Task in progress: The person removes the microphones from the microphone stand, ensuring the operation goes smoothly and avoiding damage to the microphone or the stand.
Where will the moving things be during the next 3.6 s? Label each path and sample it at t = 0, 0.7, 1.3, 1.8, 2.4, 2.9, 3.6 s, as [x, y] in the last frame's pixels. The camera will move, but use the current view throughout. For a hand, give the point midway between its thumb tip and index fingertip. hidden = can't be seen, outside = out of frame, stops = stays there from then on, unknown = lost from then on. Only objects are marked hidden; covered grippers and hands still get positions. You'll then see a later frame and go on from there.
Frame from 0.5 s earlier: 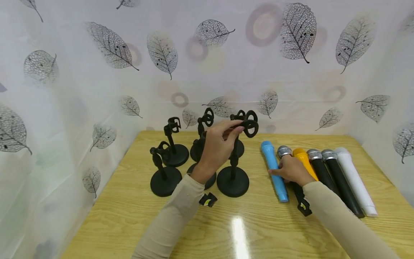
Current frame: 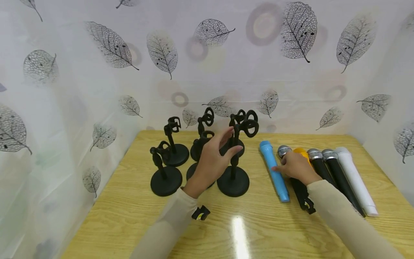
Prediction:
left hand: [237, 137] [235, 161] [240, 165] [240, 164] stops
right hand: [279, 170] [265, 151] [239, 156] [231, 159] [233, 158] [234, 155] unknown

